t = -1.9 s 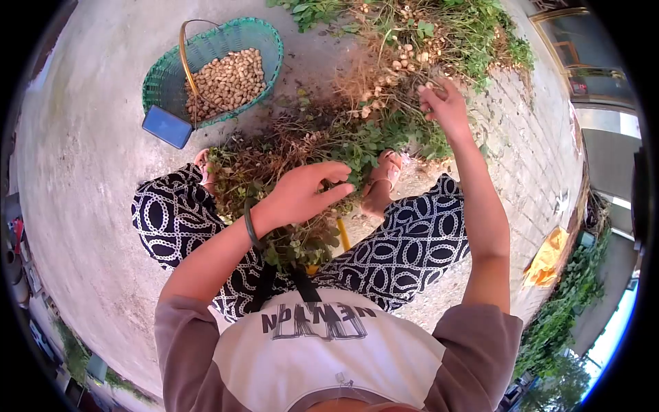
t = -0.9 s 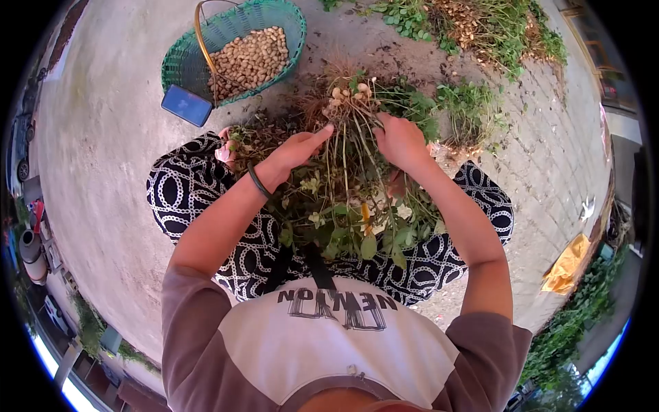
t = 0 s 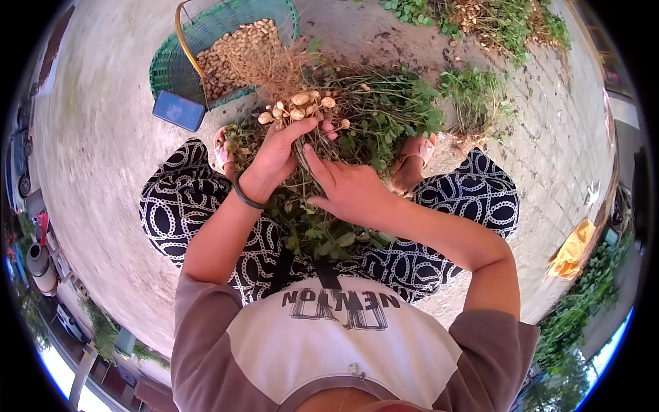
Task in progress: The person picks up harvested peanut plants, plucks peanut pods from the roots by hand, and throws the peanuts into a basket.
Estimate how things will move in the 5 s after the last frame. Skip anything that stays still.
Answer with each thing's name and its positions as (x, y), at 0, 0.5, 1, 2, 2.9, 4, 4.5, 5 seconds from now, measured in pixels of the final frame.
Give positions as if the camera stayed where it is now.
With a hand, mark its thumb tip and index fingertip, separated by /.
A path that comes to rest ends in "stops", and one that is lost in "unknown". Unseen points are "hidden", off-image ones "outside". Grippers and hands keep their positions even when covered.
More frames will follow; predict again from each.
peanut plant with bushy roots: (306, 154) (305, 156) (304, 155) (302, 164) (310, 171) (302, 167) (302, 163) (298, 163)
handful of peanut pods: hidden hidden (361, 115) (379, 98) hidden (384, 103) (362, 120) (354, 145)
left hand: (312, 120)/(323, 113) (312, 129)/(322, 125) (320, 127)/(323, 138) (316, 145)/(310, 158) (328, 153)/(318, 171) (312, 147)/(301, 170) (316, 140)/(300, 164) (317, 143)/(305, 164)
right hand: (320, 190)/(313, 154) (350, 133)/(344, 123) (359, 110)/(350, 119) (374, 89)/(366, 107) (345, 116)/(342, 132) (363, 102)/(364, 107) (339, 122)/(339, 126) (342, 127)/(330, 127)

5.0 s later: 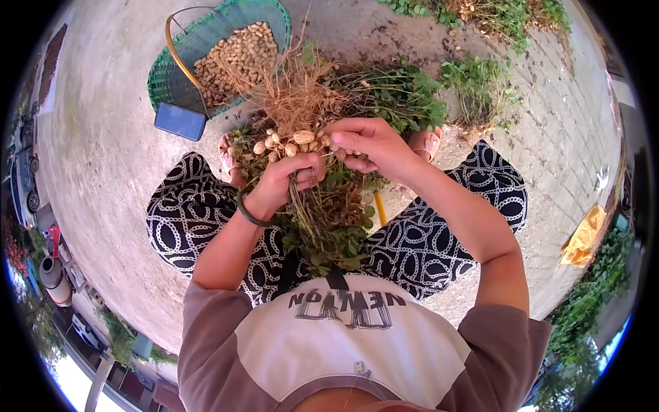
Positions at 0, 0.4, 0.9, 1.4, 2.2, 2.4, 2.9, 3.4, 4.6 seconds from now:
handful of peanut pods: (352, 152) (369, 105) (342, 136) (328, 167) (333, 143) (354, 129) (340, 144) (352, 132) (309, 135)
left hand: (313, 153)/(302, 175) (316, 153)/(310, 166) (318, 146)/(318, 146) (319, 145)/(317, 146) (314, 143)/(313, 146) (316, 145)/(314, 142) (318, 158)/(324, 151) (294, 156)/(312, 146) (313, 149)/(296, 145)
right hand: (338, 135)/(326, 135) (349, 110)/(355, 112) (318, 145)/(322, 129) (316, 171)/(319, 178) (312, 155)/(324, 150) (338, 110)/(337, 134) (321, 148)/(320, 131) (339, 118)/(327, 128) (298, 148)/(309, 129)

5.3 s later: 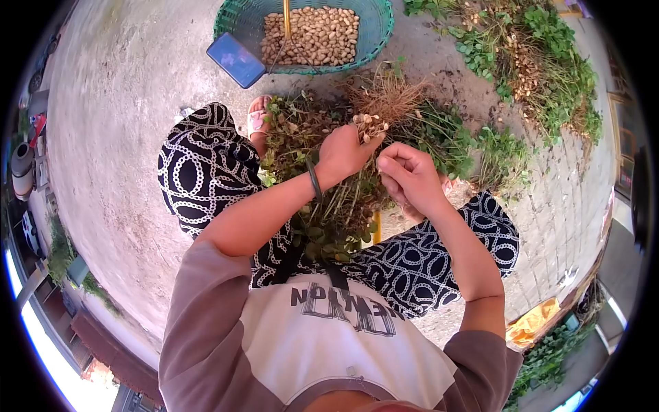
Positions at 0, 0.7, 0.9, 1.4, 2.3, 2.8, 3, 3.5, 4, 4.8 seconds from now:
peanut plant with bushy roots: (355, 160) (367, 168) (368, 170) (366, 170) (371, 173) (371, 171) (375, 176) (368, 171) (379, 173) (375, 176)
handful of peanut pods: hidden hidden (405, 153) (429, 153) (437, 136) (440, 128) (415, 87) hidden hidden hidden
left hand: (380, 142)/(360, 148) (380, 166)/(368, 148) (385, 166)/(372, 146) (383, 163)/(366, 143) (385, 169)/(379, 149) (390, 172)/(376, 150) (392, 170)/(379, 143) (388, 168)/(368, 141) (387, 155)/(388, 145) (396, 170)/(374, 135)
right hand: (381, 157)/(381, 158) (401, 153)/(403, 146) (393, 156)/(399, 146) (429, 137)/(421, 137) (393, 153)/(393, 150) (419, 117)/(417, 117) (414, 69)/(405, 72) (392, 150)/(397, 135) (405, 158)/(407, 142) (400, 148)/(404, 153)

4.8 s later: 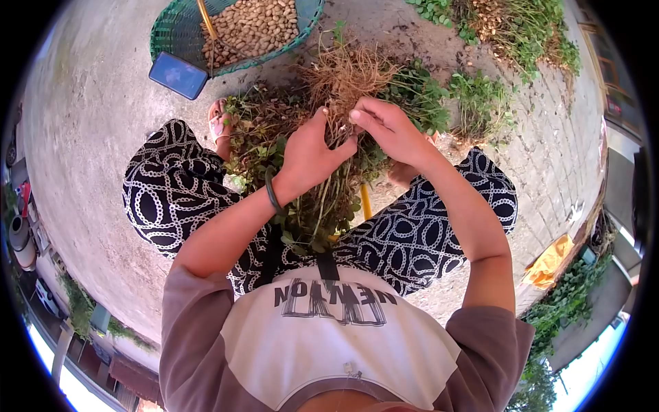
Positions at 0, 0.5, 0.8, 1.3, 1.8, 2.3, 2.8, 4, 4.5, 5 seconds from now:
peanut plant with bushy roots: (335, 154) (331, 157) (326, 148) (316, 138) (323, 148) (306, 162) (310, 155) (313, 211) (313, 211) hidden
peanut plant with straggly stems: (404, 91) (404, 91) (404, 91) (404, 91) (404, 91) (404, 91) (404, 91) (344, 115) (340, 125) (325, 129)
handful of peanut pods: hidden (348, 119) (353, 94) (338, 105) (324, 117) (310, 128) (303, 75) hidden hidden hidden
left hand: (355, 143)/(324, 112) (346, 138)/(320, 125) (340, 133)/(312, 116) (325, 118)/(323, 104) (327, 123)/(316, 116) (306, 140)/(286, 138) (311, 144)/(303, 115) (343, 104)/(340, 103) (331, 98)/(332, 100) (329, 97)/(324, 107)
right hand: (351, 119)/(358, 122) (350, 120)/(345, 131) (351, 93)/(344, 92) (332, 88)/(341, 86) (338, 115)/(343, 111) (313, 130)/(310, 135) (311, 68)/(302, 59) (358, 160)/(354, 142) (362, 178)/(352, 168) (342, 204)/(348, 198)

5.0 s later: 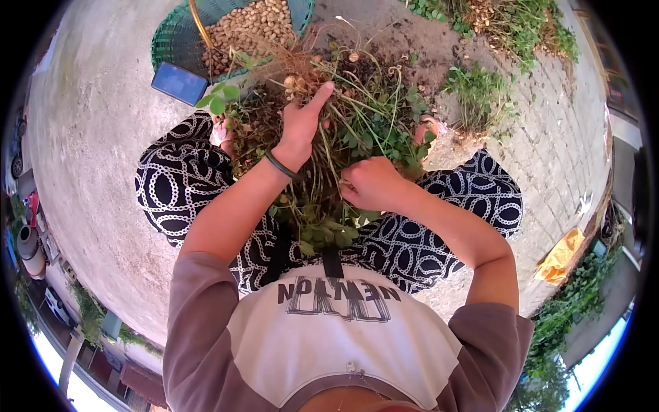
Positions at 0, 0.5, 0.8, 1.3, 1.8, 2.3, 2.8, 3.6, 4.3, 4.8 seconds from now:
peanut plant with straggly stems: (327, 108) (349, 113) (349, 112) (345, 113) (347, 113) (350, 116) (356, 111) (376, 107) (390, 108) (369, 111)
handful of peanut pods: hidden hidden hidden (374, 126) (405, 102) (462, 75) hidden hidden (389, 118) (399, 92)
left hand: (332, 87)/(327, 98) (346, 101)/(342, 99) (343, 100)/(346, 97) (352, 107)/(351, 108) (347, 115)/(346, 99) (349, 116)/(346, 98) (350, 111)/(353, 103) (330, 130)/(346, 125) (326, 133)/(347, 134) (328, 136)/(336, 140)
right hand: (349, 189)/(355, 184) (403, 118)/(392, 123) (373, 122)/(382, 111) (351, 141)/(359, 119) (381, 104)/(388, 107) (470, 65)/(444, 78) (363, 141)/(368, 130) (376, 103)/(373, 115) (381, 94)/(370, 107) (389, 90)/(391, 88)

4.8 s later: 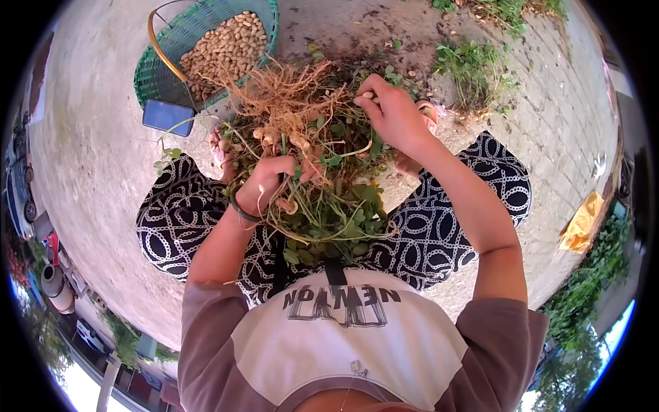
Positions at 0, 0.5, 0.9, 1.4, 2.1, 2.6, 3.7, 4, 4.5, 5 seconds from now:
peanut plant with straggly stems: (295, 165) (324, 189) (336, 206) (338, 208) (334, 219) (335, 225) (334, 221) (330, 225) (329, 219) (323, 204)
handful of peanut pods: (369, 97) (394, 100) (383, 164) (379, 184) (375, 149) (354, 170) (365, 151) (353, 187) (341, 189) (233, 15)
left hand: (295, 167)/(305, 168) (341, 195)/(346, 171) (346, 209)/(342, 192) (345, 209)/(343, 191) (336, 212)/(337, 201) (335, 217)/(336, 208) (338, 222)/(338, 209) (341, 228)/(342, 211) (337, 227)/(340, 202) (334, 209)/(331, 181)
right hand: (357, 98)/(360, 94) (374, 74)/(359, 79) (360, 188)/(364, 176) (365, 198)/(364, 185) (371, 136)/(356, 153) (339, 183)/(345, 174) (355, 156)/(340, 151) (337, 209)/(328, 198) (334, 206)/(332, 191) (226, 2)/(233, 2)

